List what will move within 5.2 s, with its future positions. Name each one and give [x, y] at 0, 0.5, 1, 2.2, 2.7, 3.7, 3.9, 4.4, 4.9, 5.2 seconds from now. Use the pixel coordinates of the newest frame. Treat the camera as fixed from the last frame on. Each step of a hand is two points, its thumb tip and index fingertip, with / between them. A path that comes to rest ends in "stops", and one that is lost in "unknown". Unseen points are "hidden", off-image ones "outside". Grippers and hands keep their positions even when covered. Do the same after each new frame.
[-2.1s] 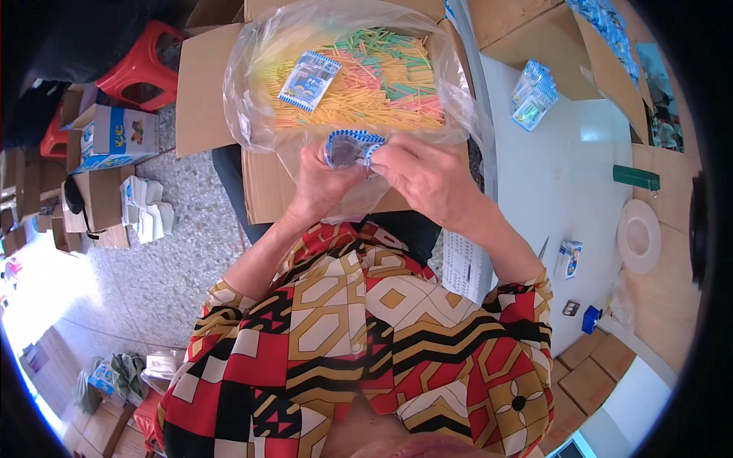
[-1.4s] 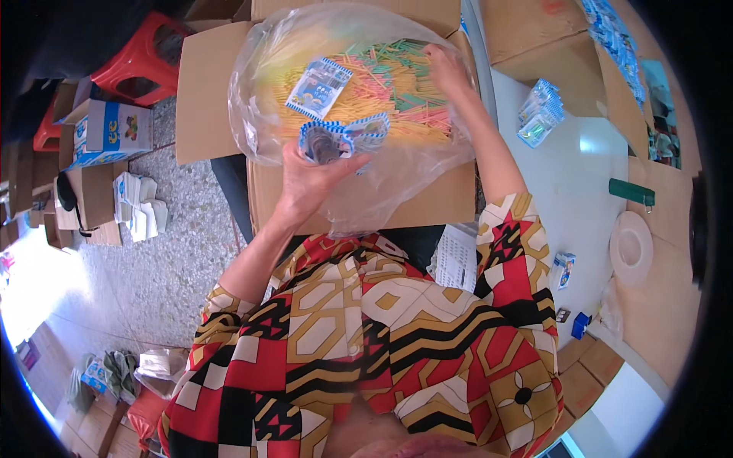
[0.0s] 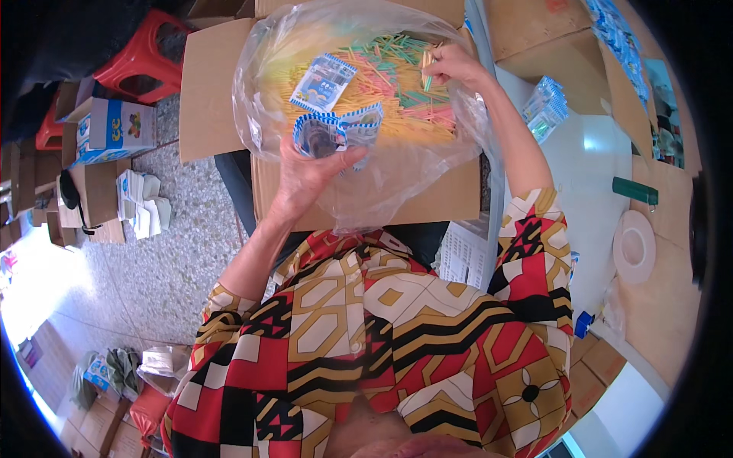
stack of blue-and-white plastic pouches: [321, 135] [348, 143] [369, 158] [372, 151] [375, 153] [373, 150] [362, 145] [373, 137] [367, 139] [379, 134]
blue-and-white plastic pouch: [362, 128] [396, 147] [401, 172] [415, 189] [419, 186] [419, 178] [419, 172] [483, 177] [549, 141] [552, 142]
bunch of yellow and green candy sticks: [427, 71] [451, 91] [446, 141] [460, 192] [453, 152] [434, 148] [420, 134] [440, 145] [525, 125] hidden
left hand: [361, 149]/[348, 126] [379, 163]/[371, 144] [385, 171]/[376, 162] [404, 187]/[398, 150] [405, 184]/[400, 162] [405, 177]/[402, 158] [405, 170]/[400, 136] [403, 161]/[398, 131] [387, 148]/[389, 138] [396, 142]/[398, 136]
right hand: [423, 72]/[422, 70] [444, 95]/[440, 88] [439, 146]/[435, 138] [443, 186]/[454, 190] [442, 163]/[442, 152] [443, 153]/[428, 137] [469, 132]/[444, 102] [487, 131]/[479, 118] [545, 125]/[544, 118] [558, 124]/[565, 117]

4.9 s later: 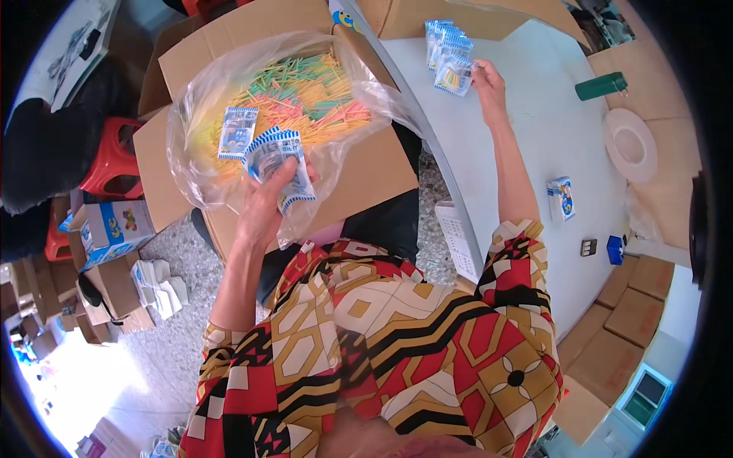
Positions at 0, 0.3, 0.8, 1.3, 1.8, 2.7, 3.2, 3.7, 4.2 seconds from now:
stack of blue-and-white plastic pouches: [276, 160] [283, 152] [278, 156] [265, 165] [270, 173] [258, 172] [262, 171] stops
blue-and-white plastic pouch: hidden hidden [299, 163] [285, 167] [287, 176] [278, 171] [282, 169] stops
bunch of yellow and green candy sticks: hidden hidden hidden hidden hidden hidden hidden [346, 92] [327, 83]
left hand: [293, 160]/[298, 151] [297, 151]/[302, 145] [302, 161]/[292, 144] [294, 170]/[285, 153] [296, 182]/[287, 167] [284, 180]/[267, 160] [286, 177]/[275, 162] [289, 180]/[272, 158] [289, 174]/[279, 159]
right hand: [471, 68]/[467, 63] [481, 60]/[485, 50] [302, 160]/[309, 138] [298, 161]/[293, 137] [302, 182]/[303, 178] [351, 79]/[346, 78] [352, 82]/[341, 75] [340, 89]/[337, 90] [323, 92]/[319, 88]

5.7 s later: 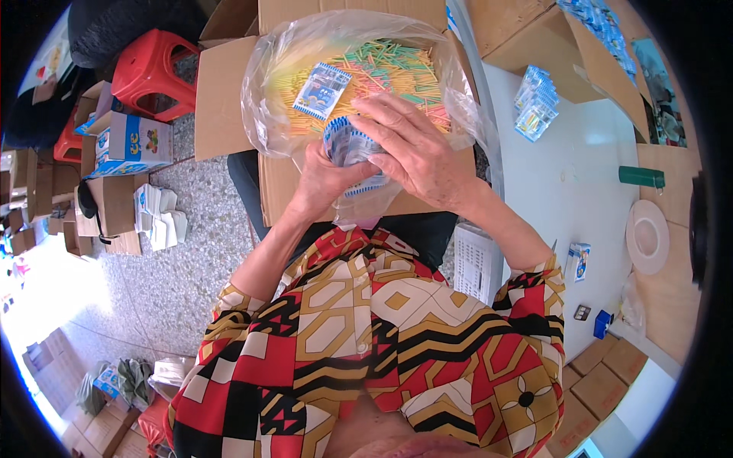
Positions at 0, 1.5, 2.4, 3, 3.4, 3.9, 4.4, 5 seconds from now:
stack of blue-and-white plastic pouches: [348, 143] [338, 137] [357, 129] [358, 124] [359, 122] [367, 129] stops
blue-and-white plastic pouch: [366, 164] [355, 143] [373, 133] [373, 125] [376, 125] [385, 128] stops
few green and yellow candy sticks: hidden [410, 60] [414, 104] [407, 104] [398, 107] [418, 116] [414, 93] [407, 97]
left hand: [376, 161]/[369, 141] [360, 153]/[355, 132] [369, 147]/[365, 128] [371, 141]/[363, 119] [373, 139]/[366, 118] [379, 146]/[374, 125] [380, 144]/[378, 123] [385, 147]/[383, 125]
right hand: [373, 158]/[360, 117] [421, 63]/[417, 54] [444, 103]/[440, 91] [448, 111]/[438, 101] [441, 116]/[421, 97] [450, 113]/[439, 101] [423, 102]/[404, 80] [398, 111]/[389, 87]

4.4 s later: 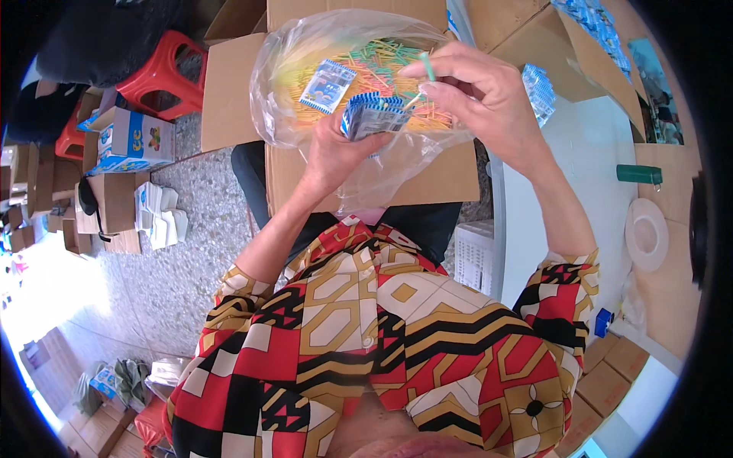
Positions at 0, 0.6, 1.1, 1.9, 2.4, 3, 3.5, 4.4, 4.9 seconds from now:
stack of blue-and-white plastic pouches: [371, 118] [371, 120] [373, 118] [373, 111] [372, 125] [370, 130] [383, 136] [390, 133] [361, 128]
blue-and-white plastic pouch: [388, 123] [389, 127] [393, 125] [454, 123] [534, 148] [546, 137] [530, 123] stops
few green and yellow candy sticks: [421, 85] [413, 90] [412, 94] [461, 98] hidden hidden hidden hidden hidden
left hand: [386, 137]/[384, 117] [391, 140]/[389, 119] [396, 138]/[392, 112] [389, 114]/[389, 100] [380, 124]/[378, 108] [377, 131]/[375, 114] [392, 138]/[391, 122] [402, 141]/[401, 126] [386, 139]/[381, 120]
right hand: [430, 93]/[412, 72] [405, 103]/[396, 81] [428, 94]/[408, 69] [469, 118]/[458, 108] [538, 150]/[533, 142] [546, 138]/[545, 132] [536, 125]/[534, 120] [505, 152]/[503, 142] [396, 129]/[393, 114]

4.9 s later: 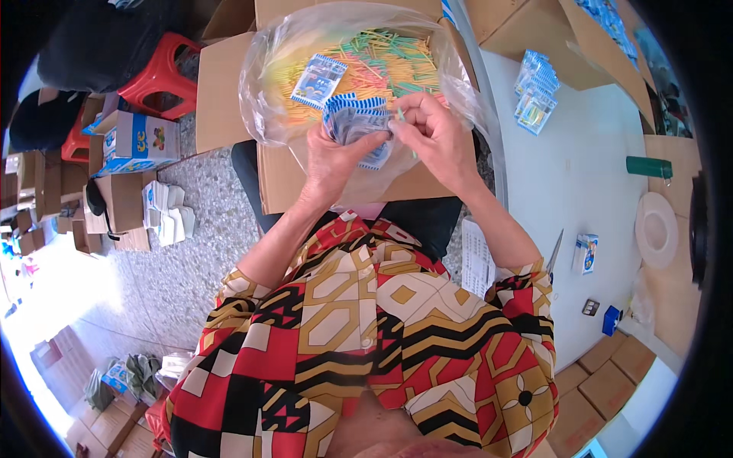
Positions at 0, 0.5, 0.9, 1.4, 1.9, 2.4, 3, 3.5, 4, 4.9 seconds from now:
stack of blue-and-white plastic pouches: [356, 125] [342, 125] [339, 119] [331, 120] [341, 127] [345, 131] [345, 129] [328, 133] [317, 136] [330, 142]
left hand: [382, 135]/[377, 116] [368, 141]/[361, 114] [360, 134]/[356, 112] [360, 132]/[353, 107] [366, 137]/[359, 109] [368, 148]/[360, 121] [368, 143]/[360, 118] [355, 146]/[345, 122] [343, 147]/[332, 122] [355, 153]/[343, 135]
right hand: [393, 125]/[389, 110] [383, 120]/[383, 110] [376, 119]/[379, 108] [379, 115]/[380, 106] [382, 99]/[378, 82] [378, 127]/[378, 116] [432, 65]/[407, 57] [420, 59]/[416, 58] [427, 58]/[416, 47] [426, 56]/[419, 44]

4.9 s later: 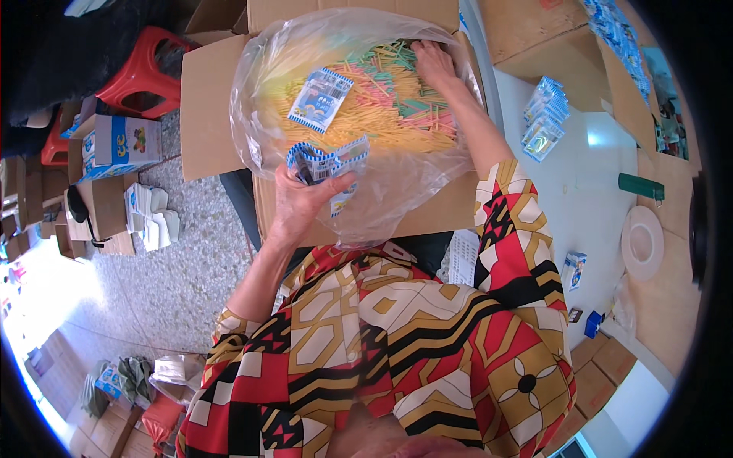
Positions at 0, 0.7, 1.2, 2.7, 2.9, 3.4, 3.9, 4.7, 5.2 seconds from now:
stack of blue-and-white plastic pouches: [324, 164] [325, 164] [324, 162] [359, 144] [359, 144] [365, 144] stops
bunch of mostly green candy sticks: hidden hidden hidden [429, 151] [436, 149] [415, 106] [414, 102] [416, 102] [400, 129]
left hand: [350, 177]/[338, 156] [351, 175]/[337, 155] [348, 175]/[336, 152] [386, 160]/[378, 139] [386, 163]/[378, 146] [383, 160]/[368, 150] [389, 165]/[372, 153] [386, 155]/[378, 130] [390, 155]/[380, 124]
right hand: [420, 60]/[414, 47] [409, 66]/[404, 55] [423, 65]/[415, 55] [410, 143]/[413, 136] [411, 150]/[414, 138] [399, 128]/[391, 106] [394, 127]/[384, 103] [399, 129]/[400, 109] [407, 121]/[380, 112]

